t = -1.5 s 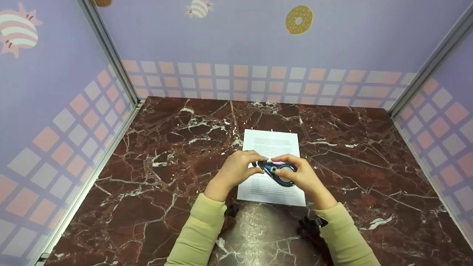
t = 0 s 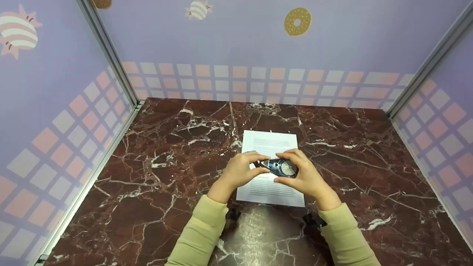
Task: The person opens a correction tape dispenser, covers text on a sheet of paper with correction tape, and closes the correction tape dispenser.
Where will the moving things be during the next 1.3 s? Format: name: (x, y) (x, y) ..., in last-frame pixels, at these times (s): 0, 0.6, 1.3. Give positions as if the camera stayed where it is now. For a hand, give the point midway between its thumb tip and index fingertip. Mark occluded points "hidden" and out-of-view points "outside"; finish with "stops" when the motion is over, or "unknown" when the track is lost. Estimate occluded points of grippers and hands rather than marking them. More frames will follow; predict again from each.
blue correction tape dispenser: (280, 168) (280, 168) (304, 160)
left hand: (267, 162) (267, 163) (252, 152)
right hand: (273, 165) (274, 165) (297, 157)

